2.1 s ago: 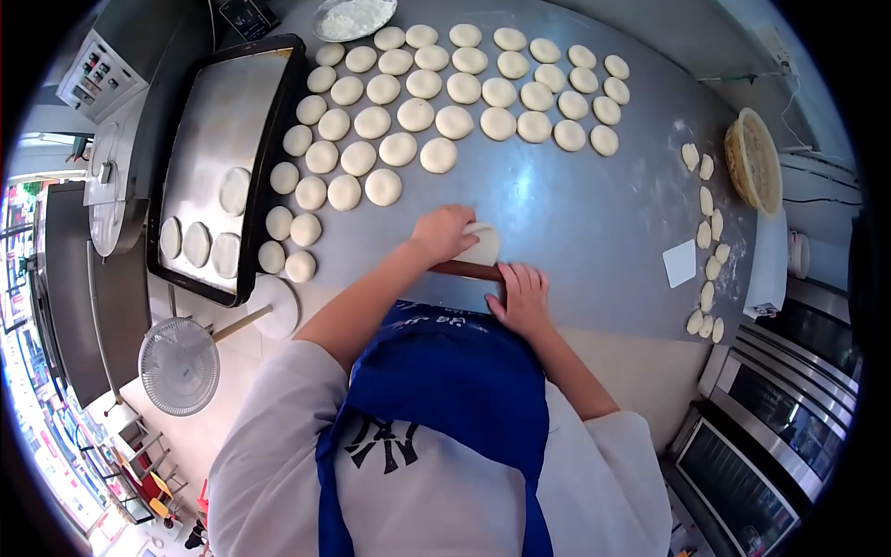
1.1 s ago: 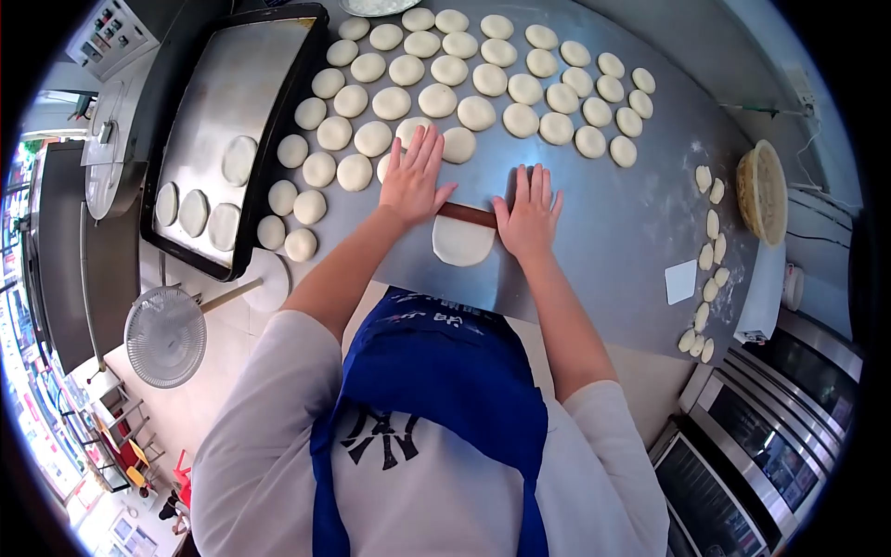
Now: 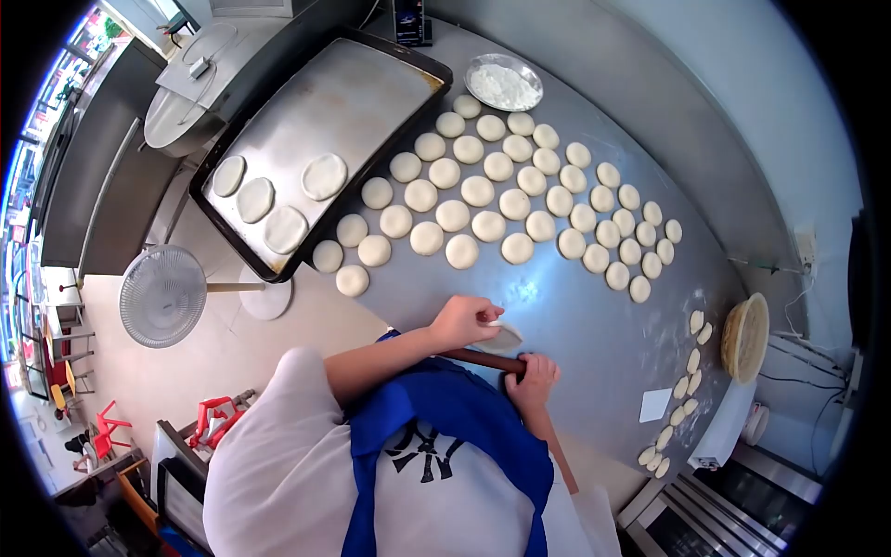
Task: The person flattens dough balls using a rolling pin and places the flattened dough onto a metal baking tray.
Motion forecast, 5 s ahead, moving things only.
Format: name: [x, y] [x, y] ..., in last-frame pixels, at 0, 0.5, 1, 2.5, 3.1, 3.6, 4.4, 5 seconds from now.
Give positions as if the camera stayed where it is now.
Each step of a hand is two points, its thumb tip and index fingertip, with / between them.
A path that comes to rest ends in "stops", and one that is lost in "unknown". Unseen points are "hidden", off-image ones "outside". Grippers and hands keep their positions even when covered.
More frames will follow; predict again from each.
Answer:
wooden rolling pin: [490, 361] [501, 336] [493, 340] [509, 300] [494, 285] [504, 337] [502, 336] [498, 369]
white dough piece: [496, 336] [360, 126] stops
white dough piece: [517, 248] [517, 248] [517, 248] [511, 339] [508, 340] [506, 341] [507, 345] [500, 334]
left hand: [496, 325]/[488, 318] [334, 101]/[360, 105] [396, 152]/[400, 130] [488, 309]/[503, 289] [466, 302]/[472, 284] [486, 334]/[497, 298] [516, 329]/[523, 315] [519, 330]/[521, 314]
right hand: [514, 372]/[522, 358] [511, 364]/[524, 354] [512, 364]/[525, 353] [487, 328]/[501, 324] [486, 309]/[513, 289] [530, 339]/[538, 339] [521, 347]/[543, 327] [522, 383]/[528, 375]

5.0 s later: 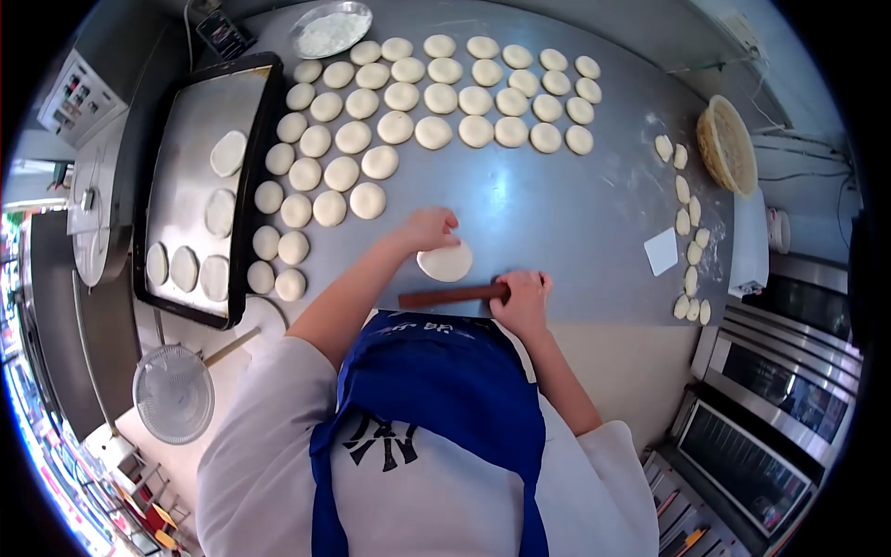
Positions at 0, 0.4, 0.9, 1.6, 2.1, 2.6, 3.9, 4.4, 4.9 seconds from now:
wooden rolling pin: [465, 294] [448, 265] [441, 272] [449, 292] [446, 268] [445, 261] [400, 213] [391, 221] [383, 239]
white dough piece: [445, 259] [446, 258] [448, 255] [451, 266] [235, 107] [247, 94] stops
white dough piece: [368, 201] [368, 201] [368, 201] [368, 201] [368, 201] [368, 201] [464, 250] stops
left hand: [462, 245]/[459, 227] [430, 274]/[422, 230] [418, 297]/[419, 256] [449, 264]/[441, 256] [206, 107]/[229, 93] [234, 79]/[242, 82] [399, 234]/[394, 205] [393, 243]/[387, 213] [384, 254]/[381, 226]
right hand: [497, 295]/[500, 284] [472, 279]/[482, 250] [469, 296]/[476, 260] [477, 291]/[479, 273] [472, 289]/[479, 271] [468, 293]/[474, 277] [440, 245]/[444, 241] [420, 242]/[428, 201] [418, 228]/[431, 188]

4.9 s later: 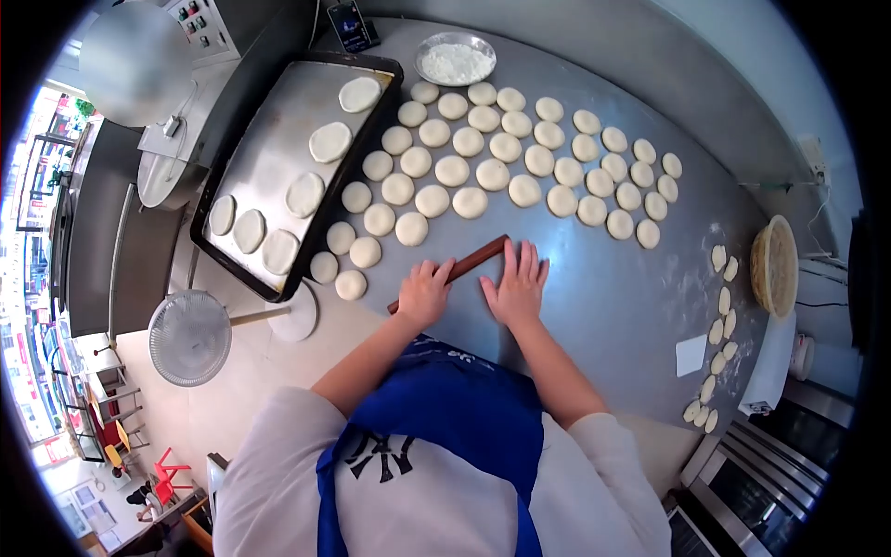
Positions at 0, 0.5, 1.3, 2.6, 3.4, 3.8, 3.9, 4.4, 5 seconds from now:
wooden rolling pin: [452, 273] [526, 287] [512, 319] [501, 298] [501, 276] [498, 330] [492, 344] [501, 312] [495, 314]
white dough piece: [518, 300] [517, 297] [523, 299] [503, 297] [501, 294] [505, 298] [505, 304] [291, 177] [271, 178]
left hand: [449, 287]/[454, 261] [513, 280]/[514, 241] [520, 292]/[520, 278] [470, 310]/[471, 286] [486, 269]/[491, 238] [505, 290]/[500, 275] [506, 301]/[502, 288] [269, 169]/[288, 163] [288, 176]/[279, 160]
right hand: [488, 274]/[511, 242] [545, 281]/[558, 278] [525, 330]/[542, 307] [509, 299]/[522, 286] [523, 268]/[540, 241] [513, 344]/[525, 323] [517, 348]/[526, 332] [517, 332]/[530, 322] [515, 333]/[526, 318]

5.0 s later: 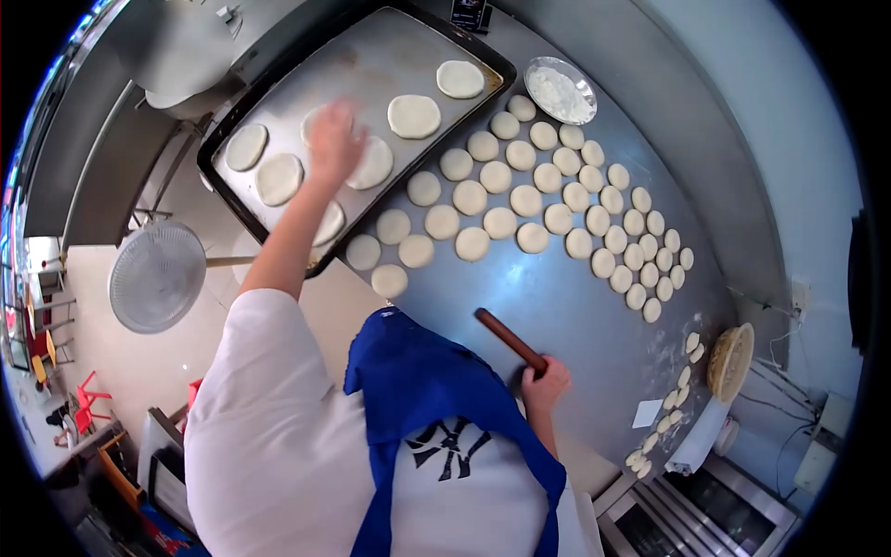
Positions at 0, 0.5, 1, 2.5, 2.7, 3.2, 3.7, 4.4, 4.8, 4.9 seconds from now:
wooden rolling pin: [517, 344] [507, 340] [513, 291] [527, 344] [547, 325] [541, 317] [515, 376] [525, 311] [515, 340] [524, 322]
white dough piece: [472, 244] [472, 243] [529, 342] [530, 342] [538, 337] [535, 344] [544, 353] [515, 322] stops
left hand: [366, 137]/[363, 115] [505, 351]/[516, 336] [500, 303]/[510, 283] [515, 338]/[534, 312] [538, 314]/[552, 280] [547, 308]/[562, 291] [547, 355]/[546, 348] [520, 290]/[530, 249] [495, 353]/[514, 318] [518, 317]/[531, 286]
right hand: [530, 366]/[544, 355] [481, 236]/[492, 223] [534, 335]/[535, 328] [548, 355]/[557, 355] [570, 327]/[581, 323] [568, 323]/[590, 311] [534, 388]/[541, 380] [541, 315]/[569, 298] [526, 358]/[550, 336] [540, 331]/[566, 311]

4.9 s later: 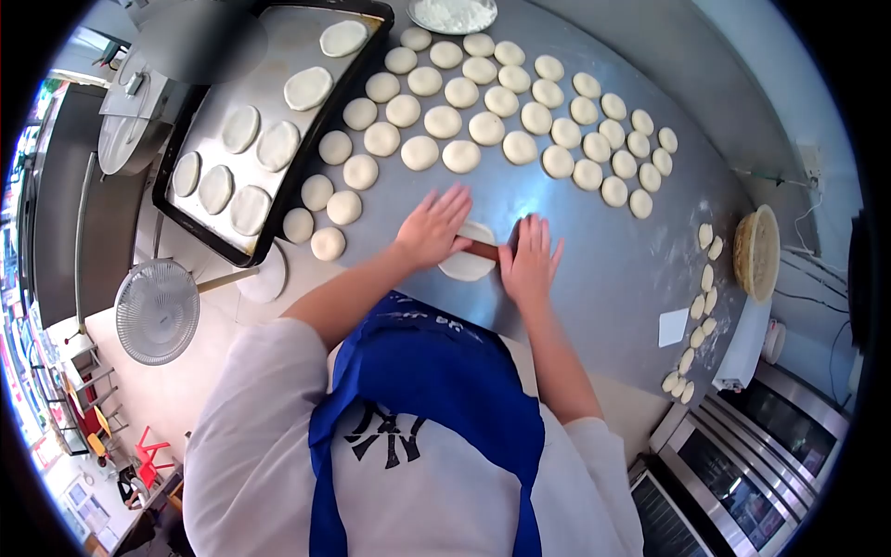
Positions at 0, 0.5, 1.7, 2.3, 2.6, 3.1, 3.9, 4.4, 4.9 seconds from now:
wooden rolling pin: [476, 248] [469, 293] [480, 265] [473, 284] [458, 264] [452, 225] [442, 211] [486, 247] [491, 239]
white dough piece: [468, 252] [467, 258] [208, 120] stops
white dough piece: [327, 244] [327, 244] [327, 244] [324, 244] [361, 252] [487, 260] stops
left hand: [465, 244]/[469, 206] [462, 254]/[465, 236] [224, 109]/[212, 96] [457, 292]/[461, 274] [440, 279]/[441, 257] [428, 249]/[431, 223] [426, 242]/[422, 216] [474, 250]/[469, 205] [471, 237]/[480, 202]
right hand: [501, 254]/[523, 225] [494, 303]/[505, 284] [501, 297]/[511, 284] [318, 248]/[315, 228] [360, 265]/[361, 246] [465, 246]/[475, 250] [448, 231]/[474, 199] [506, 242]/[525, 232] [510, 239]/[528, 212]

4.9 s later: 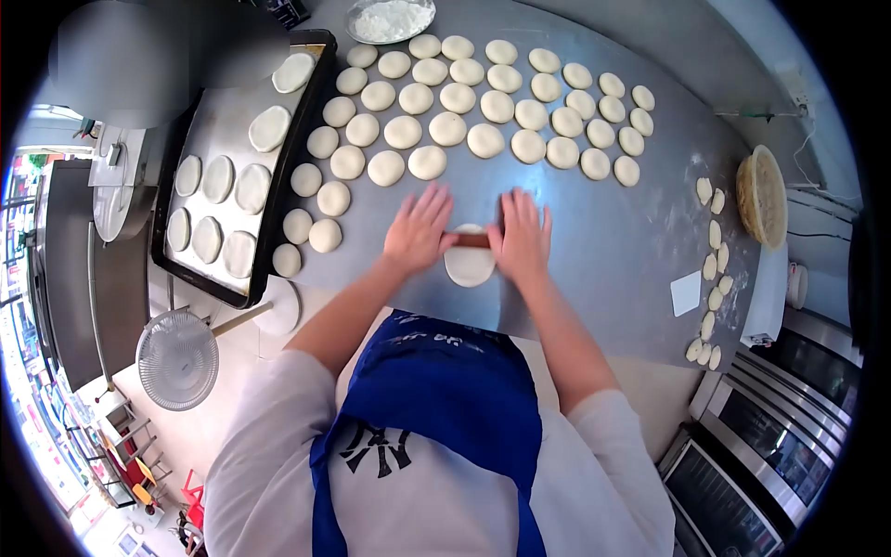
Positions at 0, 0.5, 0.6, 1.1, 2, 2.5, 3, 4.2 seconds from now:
wooden rolling pin: [471, 240] [479, 290] [478, 304] [451, 280] [439, 236] [455, 298] [458, 268] [436, 269]
white dough piece: [469, 256] [482, 265] [482, 271] [450, 265] [453, 265] [438, 277] [231, 123] [225, 124]
white dough piece: [426, 162] [426, 162] [426, 162] [426, 162] [426, 162] [426, 162] [426, 162] [417, 179]
left hand: [451, 242]/[452, 205] [483, 273]/[480, 259] [490, 265]/[487, 258] [431, 280]/[423, 238] [455, 236]/[461, 221] [432, 275]/[423, 266] [212, 120]/[231, 107] [424, 284]/[429, 260]
right hand: [491, 236]/[504, 205] [497, 298]/[504, 279] [504, 305]/[507, 291] [479, 295]/[486, 270] [470, 225]/[481, 194] [489, 298]/[488, 283] [486, 292]/[491, 276] [414, 178]/[427, 163]

